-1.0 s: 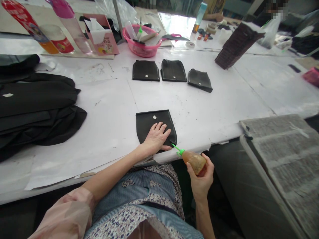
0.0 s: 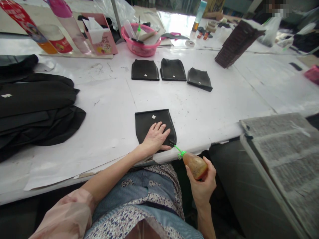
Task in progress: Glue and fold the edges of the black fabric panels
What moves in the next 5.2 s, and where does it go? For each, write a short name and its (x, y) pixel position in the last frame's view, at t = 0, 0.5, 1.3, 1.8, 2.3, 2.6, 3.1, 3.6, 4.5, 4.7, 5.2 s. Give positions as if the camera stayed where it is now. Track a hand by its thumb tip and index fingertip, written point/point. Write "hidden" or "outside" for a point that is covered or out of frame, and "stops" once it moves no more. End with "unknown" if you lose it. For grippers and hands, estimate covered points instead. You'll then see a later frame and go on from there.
amber glue bottle with green nozzle: (194, 165) (194, 164) (189, 166) (181, 168) (180, 167) (180, 166) (176, 166) (178, 163) (177, 164) (178, 165) (180, 163)
left hand: (170, 148)/(169, 130) (166, 146)/(168, 131) (166, 145)/(168, 131) (166, 145)/(168, 130) (169, 143)/(170, 129) (169, 140)/(170, 128) (161, 138)/(164, 130) unknown
right hand: (188, 166)/(204, 158) (188, 165)/(204, 158) (183, 169)/(197, 159) (176, 171)/(190, 160) (175, 170)/(188, 159) (175, 169)/(188, 158) (172, 169)/(185, 157) (173, 167)/(186, 155) (172, 168)/(186, 156) (172, 168)/(186, 156) (175, 167)/(189, 156)

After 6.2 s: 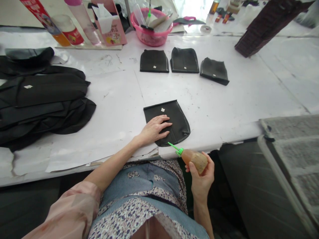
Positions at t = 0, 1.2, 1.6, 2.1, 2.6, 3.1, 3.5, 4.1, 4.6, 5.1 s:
amber glue bottle with green nozzle: (193, 161) (192, 160) (192, 160) (193, 159) (194, 159) (196, 161) (195, 162) (226, 164) (212, 162) (212, 163)
right hand: (190, 161)/(202, 153) (189, 160)/(201, 153) (189, 160)/(201, 153) (190, 160)/(200, 153) (192, 159)/(202, 152) (193, 161)/(204, 154) (191, 163)/(204, 155) (226, 165)/(236, 158) (216, 163)/(217, 156) (215, 164)/(216, 157)

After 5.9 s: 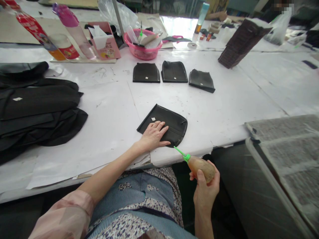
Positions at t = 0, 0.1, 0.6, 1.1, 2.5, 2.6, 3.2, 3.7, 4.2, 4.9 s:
amber glue bottle with green nozzle: (200, 169) (199, 168) (195, 168) (191, 168) (189, 168) (189, 168) (186, 167) (186, 167) (184, 166) (181, 164)
right hand: (199, 168)/(209, 162) (197, 168)/(209, 162) (188, 169)/(207, 163) (182, 169)/(201, 165) (181, 169)/(199, 164) (181, 169)/(199, 164) (179, 168)/(196, 162) (178, 168)/(196, 162) (176, 168)/(193, 161) (175, 166)/(191, 159)

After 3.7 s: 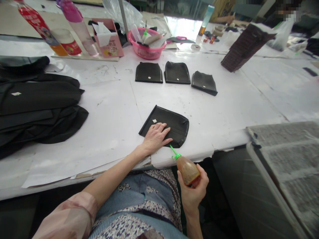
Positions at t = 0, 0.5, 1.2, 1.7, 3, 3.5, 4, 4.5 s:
amber glue bottle with green nozzle: (187, 170) (185, 169) (182, 167) (179, 166) (173, 162) (167, 156) (162, 151) (158, 148)
left hand: (171, 139)/(170, 129) (171, 138)/(170, 129) (170, 138)/(170, 129) (168, 133)/(168, 131) (149, 118)/(150, 121) (148, 116)/(150, 119) (144, 113)/(146, 115) (143, 113)/(145, 116)
right hand: (179, 171)/(198, 166) (177, 170)/(195, 164) (175, 169)/(192, 162) (172, 168)/(189, 161) (167, 164)/(183, 155) (160, 160)/(175, 150) (156, 155)/(170, 144) (152, 152)/(165, 140)

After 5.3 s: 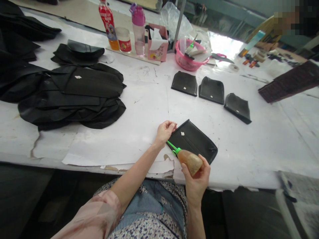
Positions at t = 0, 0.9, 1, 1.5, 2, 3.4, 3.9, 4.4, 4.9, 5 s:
amber glue bottle with green nozzle: (189, 161) (240, 165) (241, 166) (238, 164) (205, 165) (192, 167) (200, 180) (206, 189) (214, 195) (215, 197)
left hand: (176, 123)/(176, 126) (176, 128)/(177, 130) (177, 129)/(177, 130) (176, 128)/(177, 129) (174, 133)/(175, 130) (174, 132)/(176, 130) (173, 132)/(175, 130) (177, 134)/(176, 131) stops
right hand: (184, 163)/(199, 156) (253, 169)/(242, 158) (253, 170)/(241, 158) (247, 167)/(239, 159) (202, 166)/(215, 158) (185, 170)/(200, 158) (192, 181)/(210, 171) (198, 189)/(219, 181) (204, 193)/(228, 188) (206, 195)/(229, 189)

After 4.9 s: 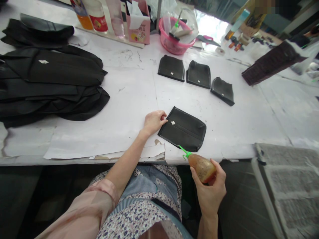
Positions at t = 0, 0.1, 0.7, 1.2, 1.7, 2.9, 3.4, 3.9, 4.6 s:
amber glue bottle with green nozzle: (201, 167) (202, 169) (204, 170) (218, 159) (221, 138) (225, 130) stops
black fabric panel with white sticker: (183, 129) (183, 129) (183, 129) (183, 130) (184, 130) (184, 126) (184, 127) (174, 102) (177, 69)
left hand: (166, 121)/(166, 118) (167, 121)/(166, 118) (166, 121)/(166, 118) (167, 120)/(166, 118) (166, 119)/(165, 121) (170, 112)/(165, 111) (171, 119)/(169, 115) (164, 102)/(163, 96) (174, 81)/(171, 78)
right hand: (193, 167)/(212, 159) (194, 168)/(213, 160) (195, 169)/(215, 163) (224, 160)/(220, 154) (230, 138)/(223, 133) (235, 131)/(225, 127) stops

